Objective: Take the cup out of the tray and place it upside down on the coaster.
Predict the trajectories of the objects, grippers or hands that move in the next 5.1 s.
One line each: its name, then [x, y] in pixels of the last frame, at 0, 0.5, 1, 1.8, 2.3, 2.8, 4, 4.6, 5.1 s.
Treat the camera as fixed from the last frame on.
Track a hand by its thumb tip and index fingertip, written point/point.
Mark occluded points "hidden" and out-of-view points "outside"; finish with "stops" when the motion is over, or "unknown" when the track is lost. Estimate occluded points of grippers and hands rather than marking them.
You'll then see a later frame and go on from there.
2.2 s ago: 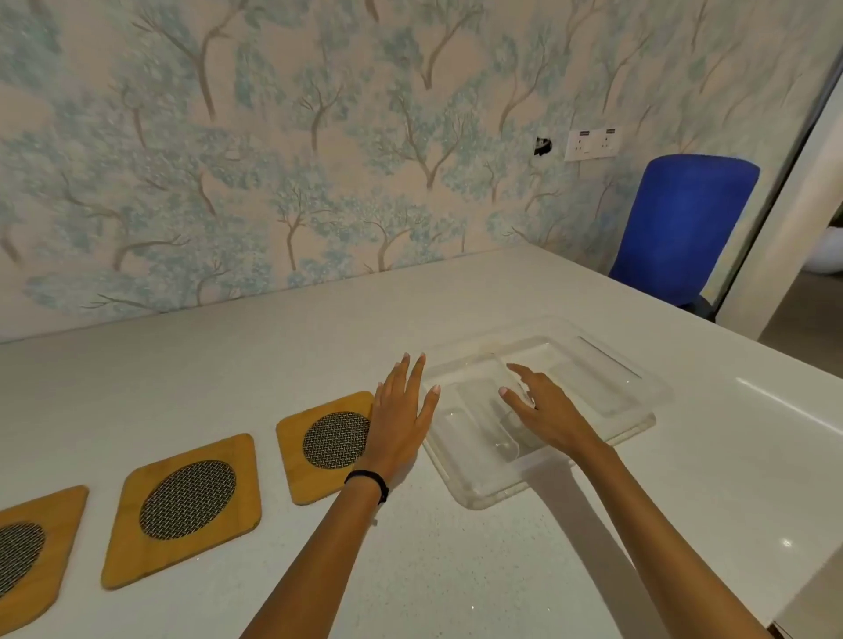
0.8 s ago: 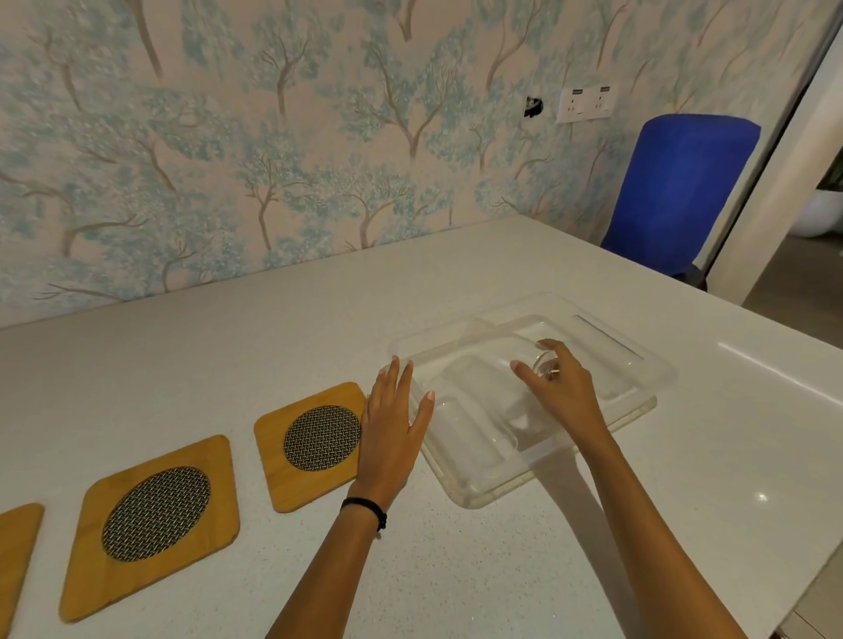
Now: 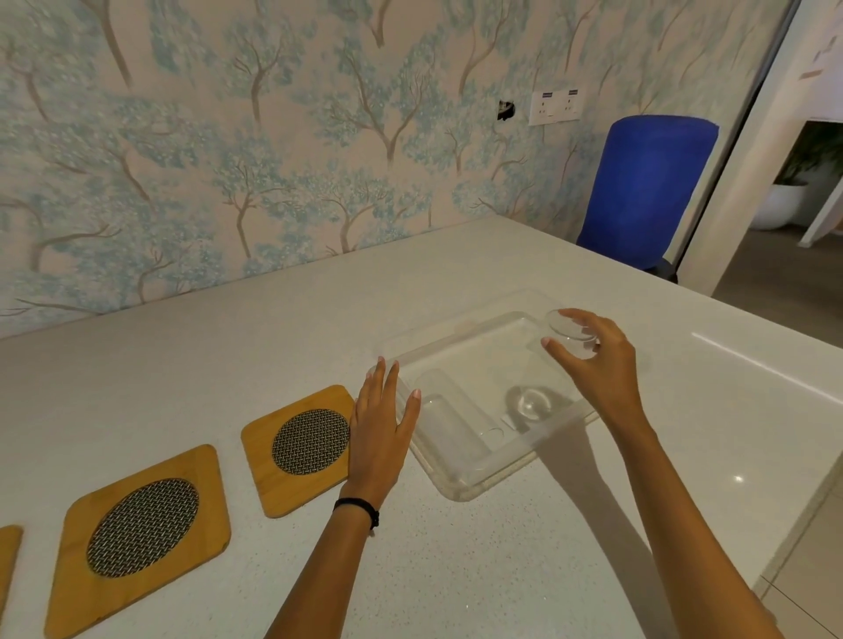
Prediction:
clear drinking glass: [448, 424] [448, 424] [448, 424] [449, 415] [453, 418] [459, 403] [474, 396] stops
clear drinking glass: [560, 353] [539, 365] stops
right hand: [544, 340]/[560, 310] [523, 350]/[537, 323] [526, 326]/[526, 306] [416, 377]/[417, 366] [414, 394]/[438, 378] [425, 373]/[443, 353] [456, 387]/[465, 342] [503, 353]/[488, 339] [596, 324]/[596, 309]

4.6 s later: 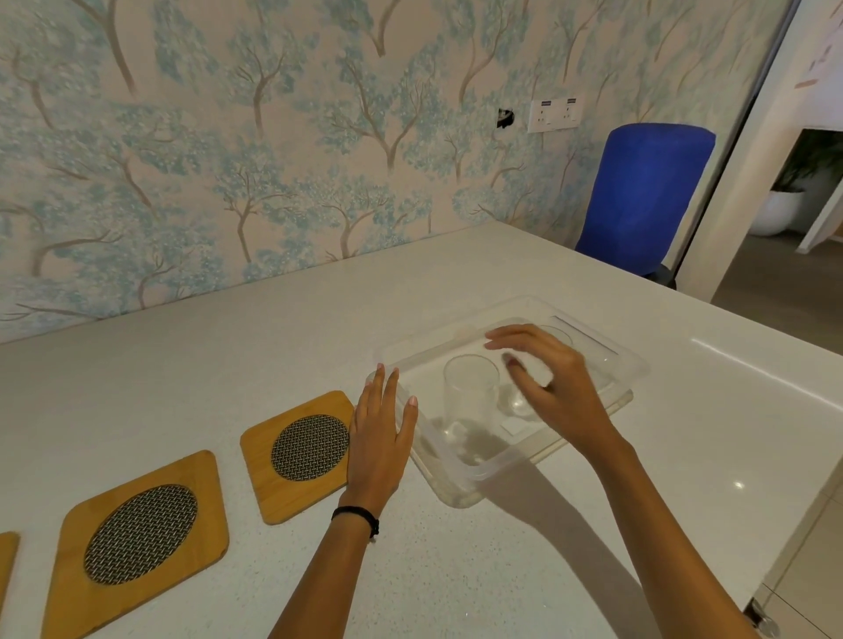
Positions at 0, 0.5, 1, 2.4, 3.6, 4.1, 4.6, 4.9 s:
clear drinking glass: [584, 344] [584, 344] [578, 342] [594, 318] [593, 350] stops
right hand: [502, 359]/[487, 344] [595, 329]/[594, 315] [575, 343]/[586, 334] [583, 331]/[619, 302] [576, 335]/[596, 313] [575, 336]/[586, 313] [575, 310]/[571, 292] [498, 345]/[489, 322]

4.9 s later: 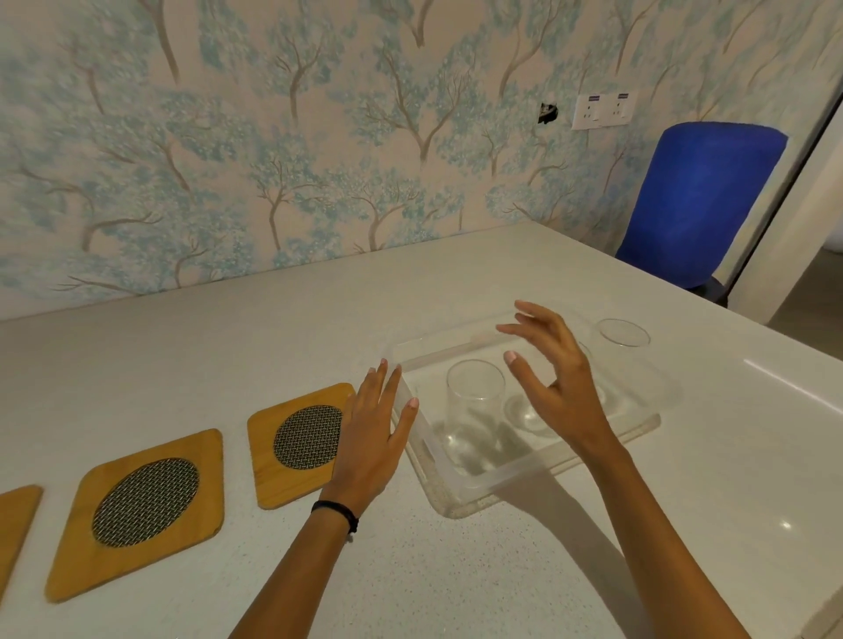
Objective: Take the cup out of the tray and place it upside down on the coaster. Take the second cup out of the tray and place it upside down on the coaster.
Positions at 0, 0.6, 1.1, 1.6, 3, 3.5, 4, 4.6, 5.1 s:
clear drinking glass: [474, 407] [474, 411] [477, 389] [414, 346] [298, 403] stops
left hand: [411, 403]/[397, 363] [301, 448]/[275, 405] [286, 470]/[258, 425] [286, 470]/[258, 425] [286, 467]/[258, 422] [287, 467]/[259, 423] [264, 459]/[257, 453] [424, 423]/[411, 387] [445, 439]/[424, 397]
right hand: [505, 352]/[498, 327] [455, 412]/[454, 359] [460, 385]/[462, 335] [391, 340]/[396, 290] [268, 398]/[274, 347] [271, 403]/[270, 352] [339, 362]/[330, 329] [501, 353]/[497, 322] [533, 373]/[546, 326]

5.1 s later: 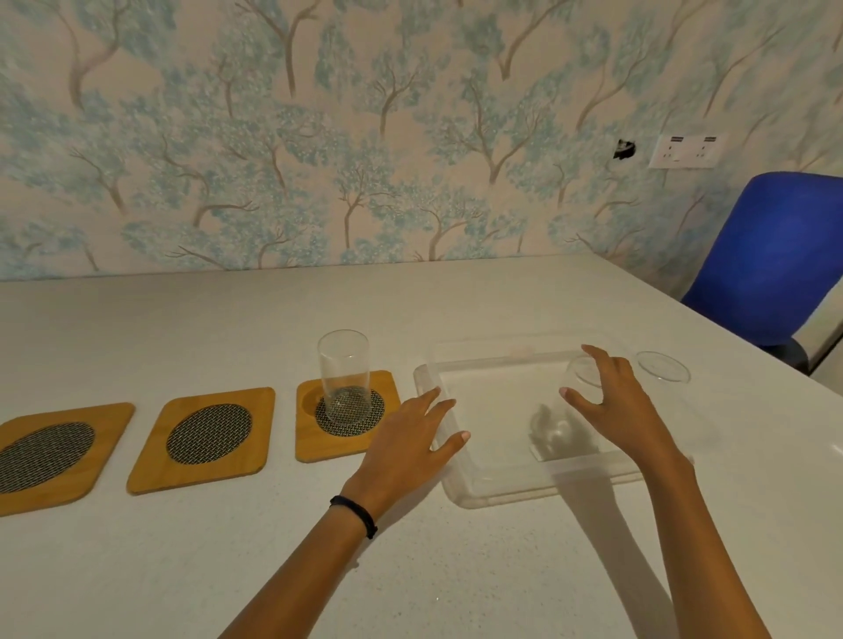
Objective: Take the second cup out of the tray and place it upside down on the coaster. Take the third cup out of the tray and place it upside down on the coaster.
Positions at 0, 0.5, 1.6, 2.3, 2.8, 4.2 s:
clear drinking glass: [582, 398] [551, 393] [265, 405] [186, 399] [186, 399] [198, 397]
left hand: [467, 432]/[454, 392] [435, 442]/[428, 400] [182, 464]/[184, 434] [173, 463]/[170, 435] [175, 462]/[173, 434] [408, 451]/[420, 433]
right hand: [562, 388]/[583, 346] [536, 380]/[560, 340] [243, 398]/[256, 343] [159, 399]/[175, 348] [159, 392]/[177, 344] [485, 391]/[468, 381]

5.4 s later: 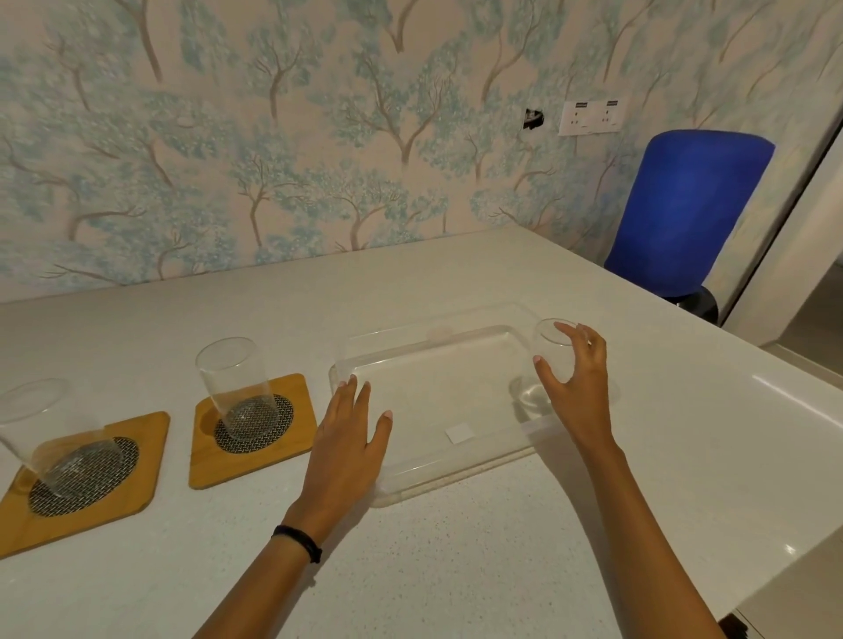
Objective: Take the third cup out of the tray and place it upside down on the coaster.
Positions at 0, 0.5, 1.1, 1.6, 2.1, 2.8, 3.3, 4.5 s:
clear drinking glass: [551, 365] [551, 367] [472, 362] [260, 408] outside outside outside outside
left hand: [387, 411]/[365, 373] [382, 411]/[367, 379] [332, 419]/[342, 397] [199, 482]/[215, 460] outside outside outside outside
right hand: [535, 355]/[557, 323] [532, 359]/[561, 325] [457, 353]/[487, 309] [276, 387]/[304, 329] [32, 465]/[63, 390] outside outside outside

